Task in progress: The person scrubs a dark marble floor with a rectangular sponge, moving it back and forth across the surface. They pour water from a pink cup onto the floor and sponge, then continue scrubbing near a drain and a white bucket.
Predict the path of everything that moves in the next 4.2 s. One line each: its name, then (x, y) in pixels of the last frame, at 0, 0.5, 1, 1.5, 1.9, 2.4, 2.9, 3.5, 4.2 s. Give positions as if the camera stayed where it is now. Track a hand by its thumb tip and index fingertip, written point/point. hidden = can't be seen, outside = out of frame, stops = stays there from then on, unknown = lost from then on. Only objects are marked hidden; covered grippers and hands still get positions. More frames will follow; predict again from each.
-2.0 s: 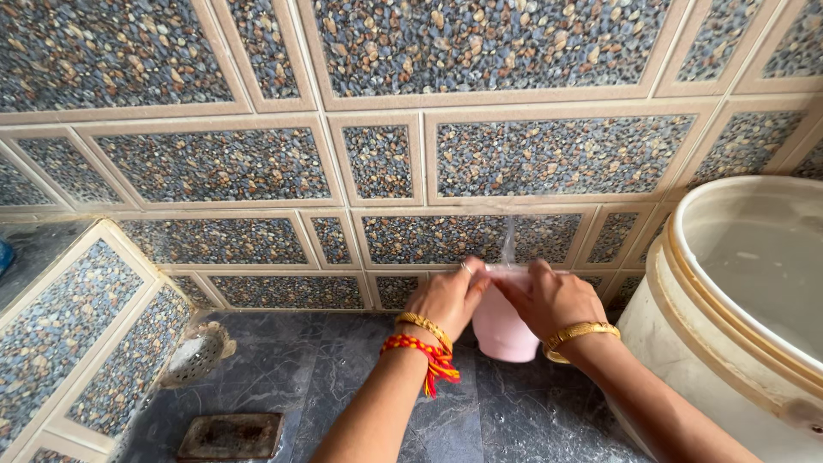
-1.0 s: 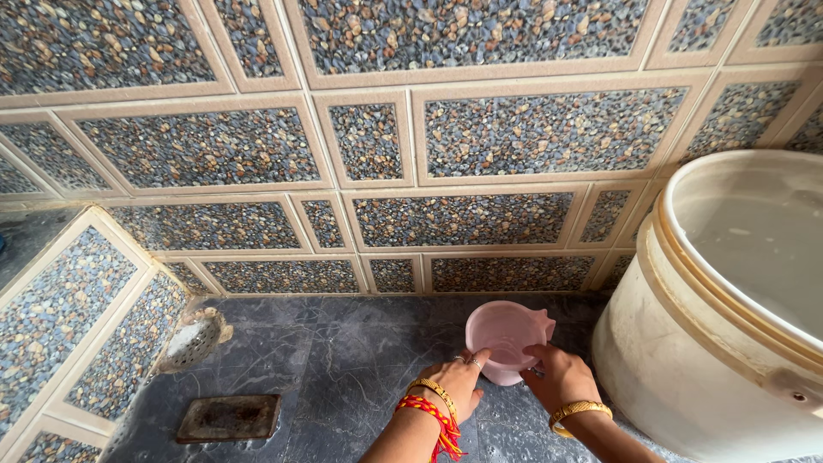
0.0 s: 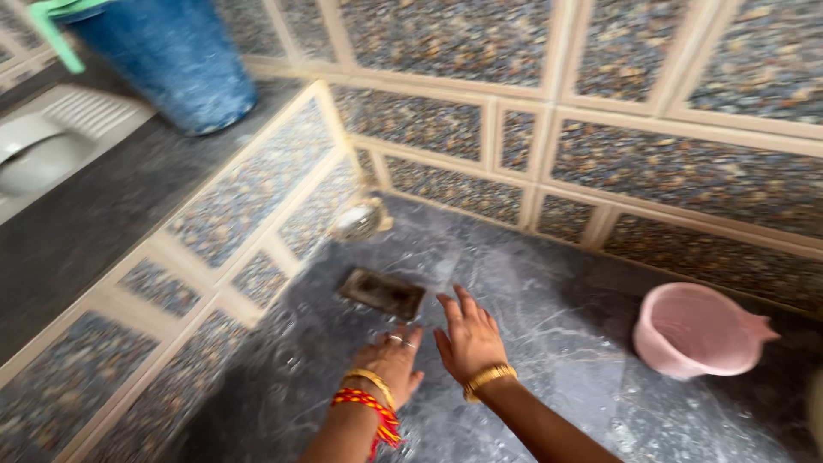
dark rectangular scrub brush: (382, 293) (380, 289) (376, 288) (329, 339) (285, 373) (275, 343) (310, 387) (334, 353) (362, 394)
left hand: (416, 376)/(414, 329) (363, 367)/(361, 326) (387, 322)/(379, 279) (333, 366)/(328, 323) (292, 410)/(284, 354) (287, 370)/(270, 326) (318, 423)/(306, 368) (337, 377)/(331, 327) (365, 429)/(361, 371)
right hand: (437, 332)/(443, 294) (395, 321)/(400, 277) (390, 321)/(386, 289) (334, 362)/(333, 330) (285, 403)/(284, 365) (284, 370)/(276, 341) (315, 425)/(308, 385) (333, 381)/(325, 340) (367, 436)/(360, 389)

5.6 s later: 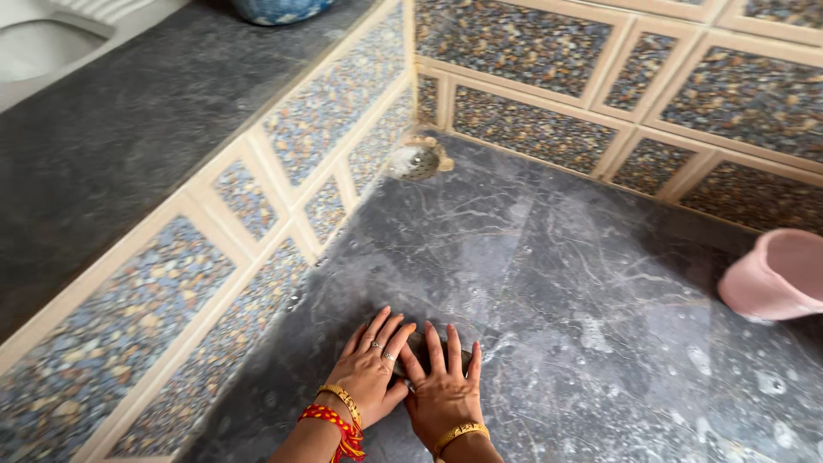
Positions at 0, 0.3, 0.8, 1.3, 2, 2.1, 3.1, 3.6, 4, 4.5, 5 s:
dark rectangular scrub brush: (414, 354) (391, 336) (335, 303) (280, 370) (318, 310) (338, 300) (482, 318) (469, 324) (535, 352) (571, 300) (568, 279)
left hand: (404, 384)/(409, 323) (384, 367)/(385, 306) (334, 329)/(332, 276) (276, 408)/(274, 340) (316, 334)/(316, 284) (334, 326)/(333, 278) (477, 343)/(474, 298) (465, 362)/(459, 301) (521, 377)/(530, 326) (556, 317)/(569, 278) (553, 298)/(567, 258)
right hand: (403, 393)/(401, 340) (387, 371)/(380, 322) (339, 331)/(330, 292) (282, 416)/(272, 368) (326, 341)/(318, 304) (345, 331)/(335, 295) (488, 360)/(478, 318) (475, 359)/(462, 314) (531, 388)/(521, 341) (564, 328)/(565, 290) (560, 303)/(564, 269)

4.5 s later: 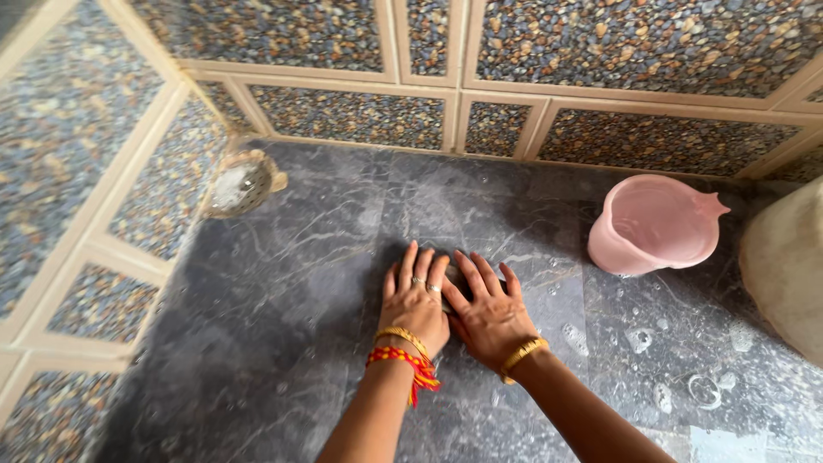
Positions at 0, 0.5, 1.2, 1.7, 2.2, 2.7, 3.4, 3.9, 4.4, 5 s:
dark rectangular scrub brush: (449, 280) (442, 256) (455, 269) (448, 213) (438, 266) (457, 188) (427, 207) (379, 307) (399, 277) (407, 219)
left hand: (439, 304)/(441, 256) (433, 281)/(436, 231) (439, 289)/(449, 243) (432, 232)/(447, 187) (423, 297)/(423, 236) (448, 209)/(447, 161) (421, 232)/(418, 183) (364, 352)/(368, 276) (385, 304)/(389, 253) (386, 241)/(390, 188)
right hand: (447, 318)/(438, 273) (439, 288)/(435, 246) (449, 300)/(445, 257) (442, 240)/(442, 201) (435, 296)/(422, 253) (456, 210)/(451, 178) (428, 236)/(421, 199) (383, 358)/(371, 298) (388, 334)/(387, 274) (398, 253)/(395, 207)

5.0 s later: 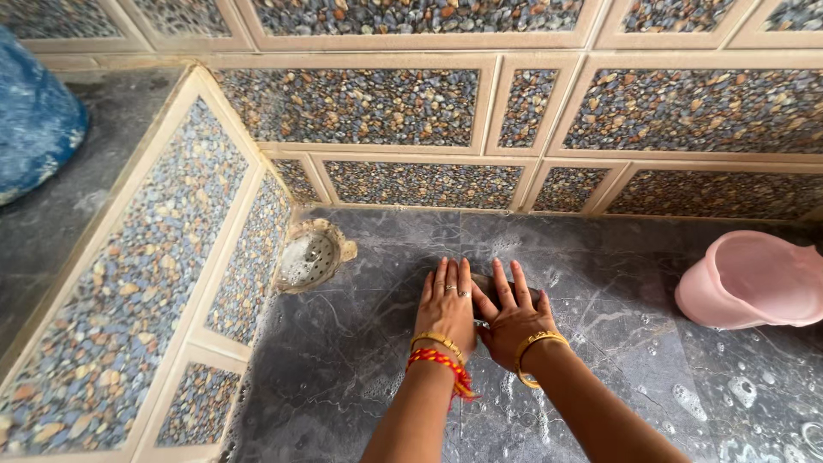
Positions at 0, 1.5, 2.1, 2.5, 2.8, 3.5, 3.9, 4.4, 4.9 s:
dark rectangular scrub brush: (482, 291) (433, 275) (394, 237) (368, 215) (361, 218) (439, 221) (506, 218) (492, 221) (486, 209)
left hand: (459, 314)/(460, 258) (431, 314)/(410, 257) (420, 293)/(356, 255) (418, 281)/(367, 252) (397, 279)/(353, 251) (432, 265)/(419, 213) (495, 255)/(476, 209) (476, 250)/(463, 215) (442, 222)/(451, 200)
right hand: (478, 330)/(468, 279) (431, 311)/(423, 264) (397, 260)/(379, 223) (367, 240)/(346, 207) (359, 241)/(346, 211) (432, 246)/(423, 217) (505, 244)/(492, 208) (508, 246)/(490, 215) (508, 227)/(487, 200)

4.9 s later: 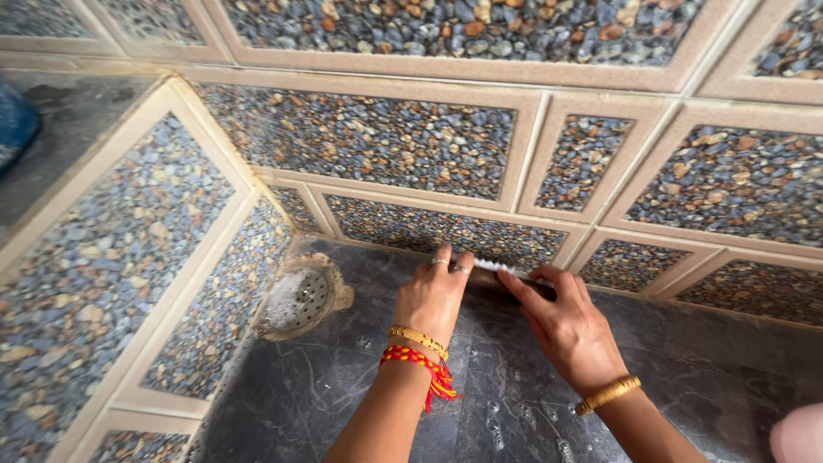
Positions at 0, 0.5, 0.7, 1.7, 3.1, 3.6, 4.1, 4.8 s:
dark rectangular scrub brush: (502, 277) (434, 250) (399, 249) (563, 275) (604, 291) (566, 351) (550, 300) (557, 404)
left hand: (448, 281)/(463, 257) (393, 254)/(398, 231) (364, 244)/(365, 227) (527, 278)/(526, 263) (561, 281)/(564, 270) (552, 352)/(527, 305) (534, 305)/(517, 270) (549, 416)/(523, 364)
right hand: (525, 304)/(503, 269) (473, 280)/(443, 243) (433, 269)/(403, 237) (592, 299)/(574, 268) (637, 319)/(620, 283) (594, 349)/(583, 310) (543, 326)/(542, 280) (562, 437)/(557, 381)

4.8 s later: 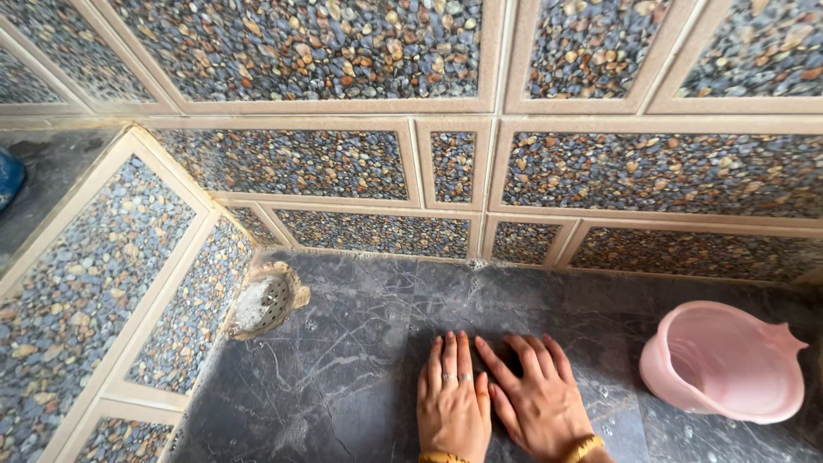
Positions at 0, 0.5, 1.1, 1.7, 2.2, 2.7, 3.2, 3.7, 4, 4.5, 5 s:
dark rectangular scrub brush: (486, 360) (477, 300) (454, 331) (437, 352) (421, 266) (400, 317) (369, 373) (355, 307) (329, 342) (321, 396) (299, 334)
left hand: (484, 373)/(459, 333) (473, 308)/(456, 273) (448, 342)/(434, 303) (438, 371)/(411, 325) (420, 282)/(403, 249) (396, 339)/(379, 296) (365, 401)/(335, 347) (346, 376)/(310, 337) (336, 377)/(302, 336) (334, 417)/(296, 365) (320, 340)/(290, 306)
right hand: (491, 386)/(481, 339) (477, 327)/(470, 284) (455, 361)/(448, 313) (435, 393)/(424, 334) (420, 294)/(415, 258) (397, 352)/(393, 309) (364, 428)/(358, 359) (362, 332)/(357, 290) (356, 379)/(339, 329) (330, 440)/(317, 382) (304, 371)/(295, 322)

